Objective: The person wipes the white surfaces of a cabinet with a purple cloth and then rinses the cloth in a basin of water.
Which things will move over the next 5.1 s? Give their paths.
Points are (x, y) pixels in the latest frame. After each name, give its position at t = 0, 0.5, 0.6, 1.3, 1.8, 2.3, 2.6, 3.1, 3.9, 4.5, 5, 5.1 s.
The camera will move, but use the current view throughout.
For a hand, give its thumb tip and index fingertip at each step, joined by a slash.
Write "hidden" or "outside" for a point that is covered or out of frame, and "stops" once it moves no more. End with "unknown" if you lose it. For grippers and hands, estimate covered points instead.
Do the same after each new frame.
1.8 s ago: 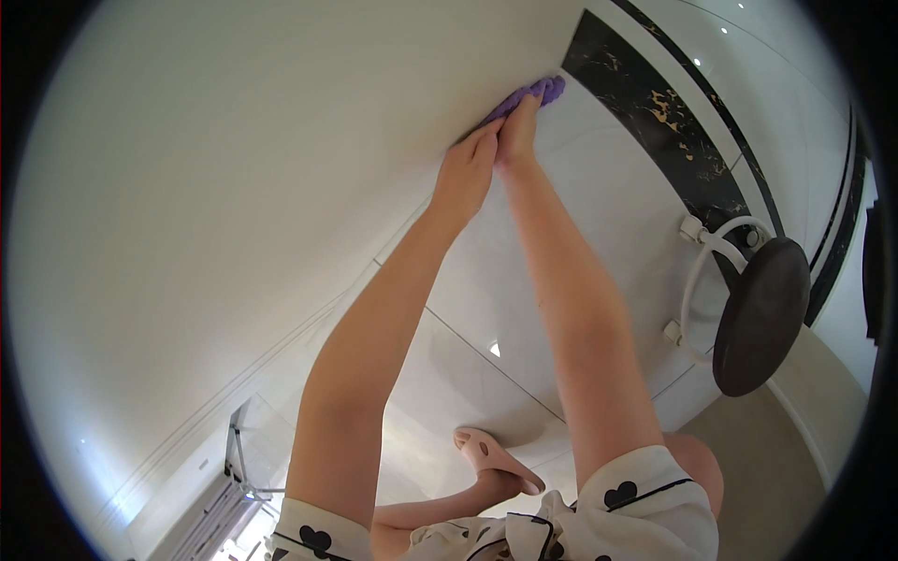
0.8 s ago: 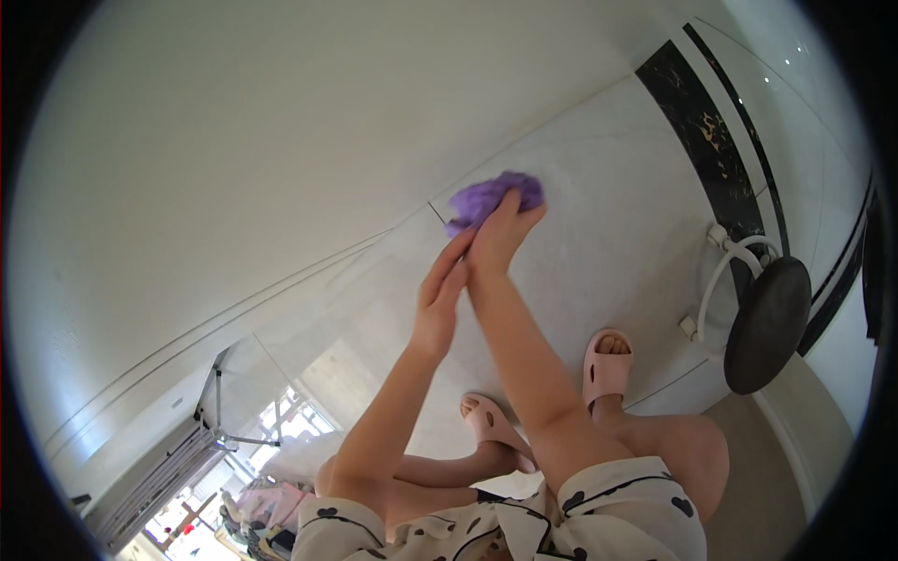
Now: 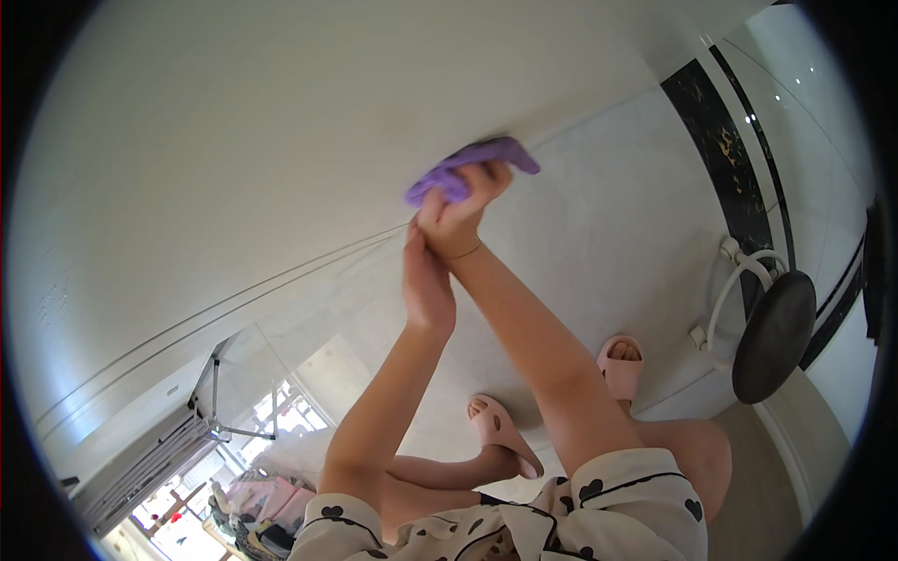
purple cloth: (467, 164) (504, 164) (455, 170) (514, 159) (416, 172) (340, 241) (459, 86) (238, 264) (76, 339) (139, 360) (82, 395) (136, 373)
left hand: (414, 233)/(430, 203) (465, 213)/(477, 197) (429, 237)/(436, 214) (488, 194)/(487, 176) (320, 300)/(335, 252) (349, 276)/(383, 254) (316, 287)/(362, 236) (244, 354)/(249, 332) (211, 404)/(181, 380) (174, 423)/(140, 401) (112, 423)/(97, 425) (161, 392)/(146, 394)
right hand: (429, 187)/(448, 160) (506, 154)/(500, 150) (481, 155)/(492, 147) (535, 140)/(529, 130) (355, 202)/(431, 148) (356, 254)/(325, 254) (406, 139)/(401, 83) (254, 283)/(223, 278) (109, 347)/(87, 343) (179, 342)/(168, 331) (111, 386)/(94, 387) (165, 364)/(144, 371)

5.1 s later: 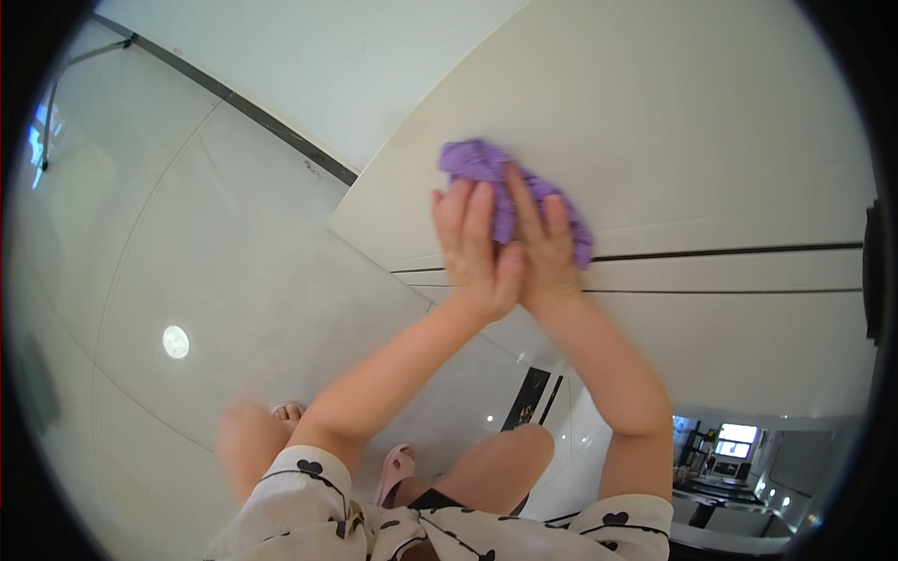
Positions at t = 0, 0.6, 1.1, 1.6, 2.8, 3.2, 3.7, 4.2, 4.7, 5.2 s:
purple cloth: (509, 195) (548, 207) (386, 223) (454, 210) (430, 285) (467, 278) (406, 265) (457, 257) (414, 276) (514, 306)
left hand: (505, 243)/(473, 182) (542, 265)/(518, 202) (382, 245)/(354, 218) (460, 257)/(431, 204) (417, 288)/(400, 272) (476, 307)/(440, 269) (404, 270)/(384, 257) (476, 294)/(452, 253) (403, 281)/(388, 267) (527, 349)/(512, 299)
right hand: (490, 221)/(480, 175) (511, 242)/(509, 204) (391, 238)/(362, 218) (431, 251)/(413, 213) (425, 293)/(403, 276) (462, 309)/(448, 282) (412, 284)/(391, 267) unknown

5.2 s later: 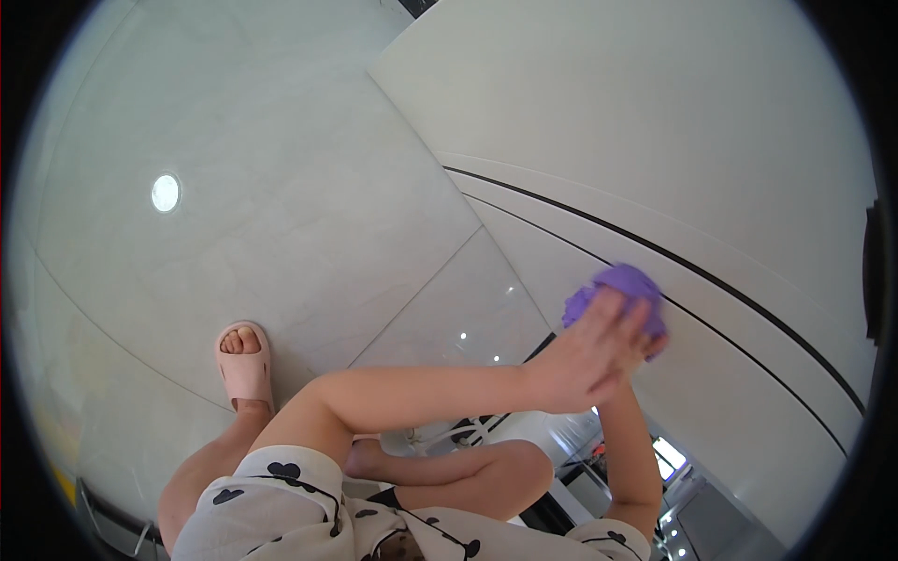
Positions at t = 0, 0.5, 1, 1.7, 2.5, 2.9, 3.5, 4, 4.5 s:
purple cloth: (619, 302) (508, 210) (549, 286) (689, 400) (536, 266) (608, 317) (599, 320) (691, 409) (706, 381)
left hand: (616, 375)/(640, 305) (502, 229)/(474, 179) (521, 287)/(522, 261) (659, 441)/(677, 371) (535, 261)/(533, 256) (600, 327)/(597, 283) (583, 311)/(583, 294) (686, 379)/(683, 366) (665, 460)/(704, 429)
right hand: (580, 319)/(593, 289) (509, 229)/(488, 196) (526, 304)/(517, 284) (684, 421)/(700, 391) (528, 256)/(540, 246) (630, 327)/(617, 304) (609, 325)/(606, 316) (700, 382)/(715, 408) (714, 389)/(742, 382)

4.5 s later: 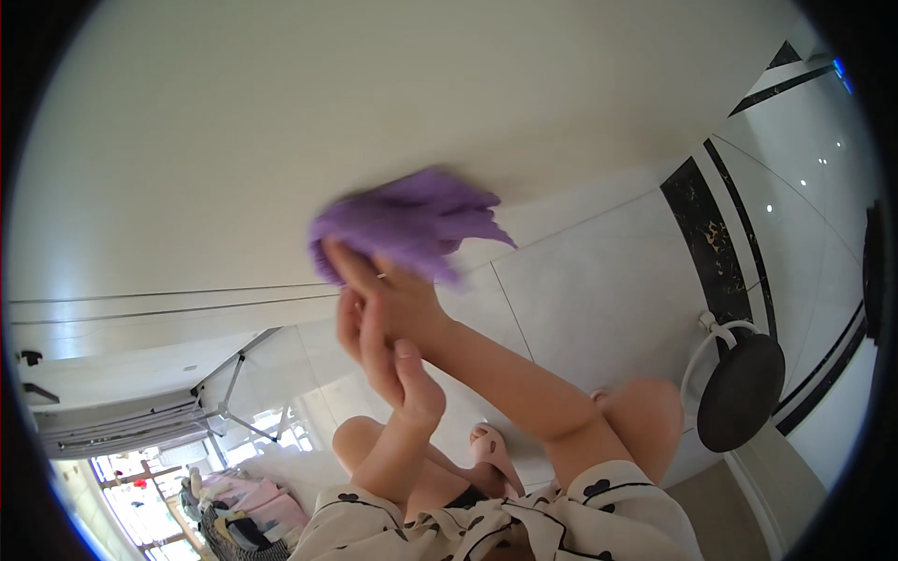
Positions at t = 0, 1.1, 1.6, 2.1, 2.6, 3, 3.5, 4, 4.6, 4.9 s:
purple cloth: (407, 224) (590, 48) (640, 177) (654, 117) (664, 179) (630, 203) (536, 246) (612, 212) (592, 219) (619, 193)
left hand: (399, 347)/(372, 299) (641, 199)/(655, 123) (626, 238)/(636, 205) (661, 203)/(677, 159) (655, 223)/(661, 207) (594, 241)/(584, 227) (515, 254)/(524, 249) (591, 228)/(597, 225) (568, 233)/(578, 232) (559, 224)/(578, 219)
right hand: (349, 288)/(337, 249) (505, 202)/(524, 164) (587, 197)/(609, 176) (594, 177)/(625, 158) (643, 177)/(659, 174) (634, 194)/(637, 192) (535, 236)/(532, 232) (609, 207)/(614, 200) (591, 215)/(598, 205) (579, 206)/(617, 180)

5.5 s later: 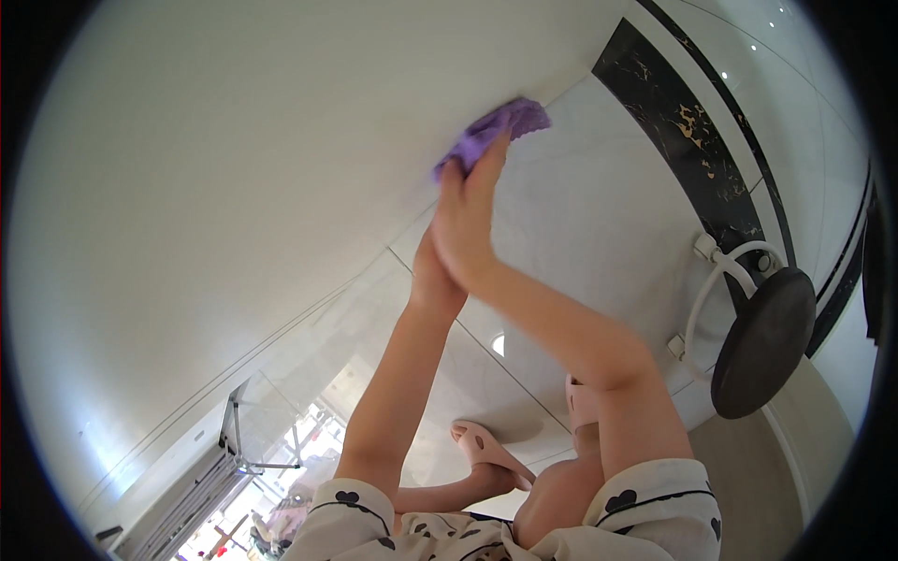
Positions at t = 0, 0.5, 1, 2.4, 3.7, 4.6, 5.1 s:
purple cloth: (491, 133) (440, 170) (355, 228) (415, 202) (432, 212) (441, 186) (316, 285)
left hand: (447, 211)/(465, 192) (410, 256)/(425, 230) (367, 352)/(315, 295) (432, 255)/(422, 217) (417, 248)/(419, 227) (454, 233)/(439, 192) (320, 327)/(307, 298)
right hand: (454, 164)/(501, 122) (406, 220)/(404, 172) (323, 288)/(305, 255) (442, 176)/(426, 165) (435, 206)/(431, 200) (465, 172)/(452, 169) (326, 267)/(312, 254)

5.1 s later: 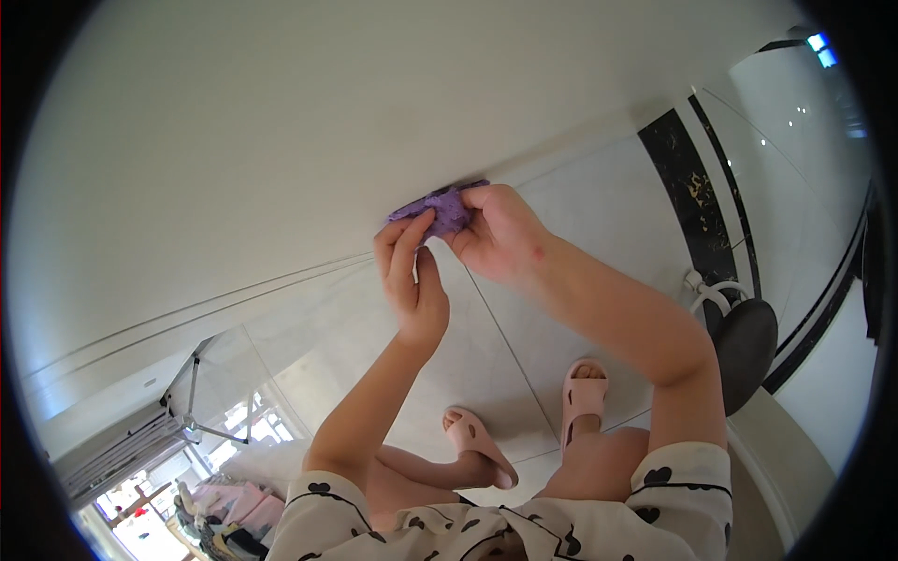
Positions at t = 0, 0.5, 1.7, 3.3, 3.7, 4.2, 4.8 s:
purple cloth: (439, 209) (635, 38) hidden hidden outside outside (353, 538)
left hand: (421, 250)/(432, 215) (575, 147)/(679, 59) unknown
right hand: (454, 197)/(446, 183) (712, 46)/(689, 22) unknown

